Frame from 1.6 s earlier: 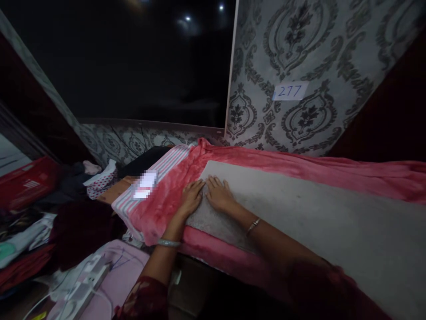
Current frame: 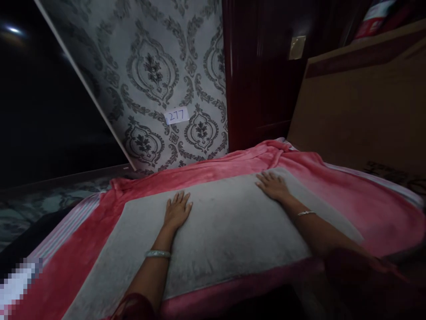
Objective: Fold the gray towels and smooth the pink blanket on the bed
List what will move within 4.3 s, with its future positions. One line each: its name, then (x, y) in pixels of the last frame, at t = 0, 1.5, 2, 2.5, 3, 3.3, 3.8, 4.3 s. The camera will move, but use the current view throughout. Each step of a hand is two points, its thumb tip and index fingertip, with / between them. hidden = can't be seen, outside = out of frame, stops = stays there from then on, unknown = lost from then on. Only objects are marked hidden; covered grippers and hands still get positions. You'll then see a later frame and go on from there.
right hand: (257, 183)/(257, 176) (276, 172)/(278, 166) (268, 195)/(265, 183) (305, 190)/(306, 182) (307, 195)/(308, 187) (307, 197)/(306, 188) (209, 233)/(205, 216) (202, 266)/(198, 241)

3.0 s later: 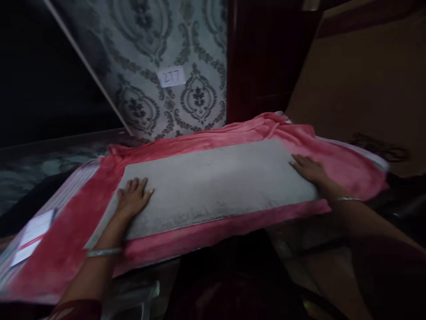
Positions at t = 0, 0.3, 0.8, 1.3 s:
right hand: (289, 162)/(291, 156) (289, 163)/(289, 157) (200, 189)/(197, 176) (193, 213)/(191, 197)

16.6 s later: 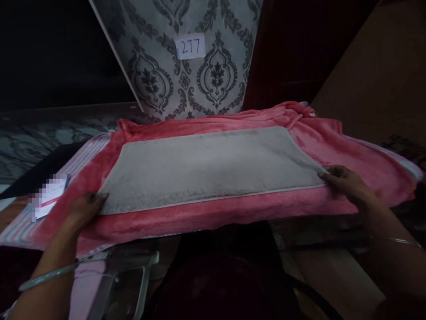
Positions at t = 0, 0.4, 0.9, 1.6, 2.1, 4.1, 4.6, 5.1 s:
left hand: (106, 192)/(100, 200) (101, 196)/(97, 200) (194, 198)/(197, 193) (185, 202)/(190, 200) (168, 195)/(174, 187) (154, 151)/(145, 147) stops
right hand: (318, 174)/(323, 174) (322, 174)/(324, 171) (242, 192)/(240, 189) (249, 191)/(246, 193) (260, 179)/(256, 170) (260, 140)/(261, 135) (200, 147)/(200, 140) (259, 134)/(262, 130)

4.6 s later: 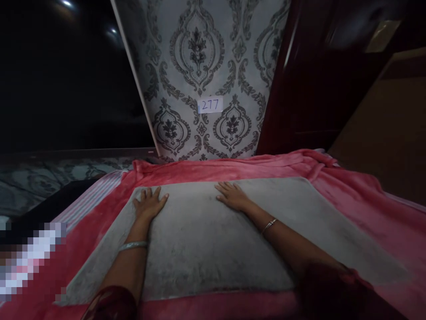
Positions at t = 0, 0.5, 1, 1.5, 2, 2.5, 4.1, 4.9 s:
gray towel: (223, 229) (223, 229) (223, 229) (223, 229) (223, 229) (223, 229) (243, 241) (271, 225)
left hand: (166, 195)/(158, 188) (166, 194)/(158, 187) (224, 200)/(221, 188) (159, 191)/(152, 185) unknown
right hand: (217, 195)/(216, 185) (284, 183)/(286, 178) (284, 183)/(285, 178) (284, 180)/(284, 175) (307, 189)/(309, 181) (317, 214)/(316, 203) (308, 212)/(305, 202) (242, 213)/(240, 197)

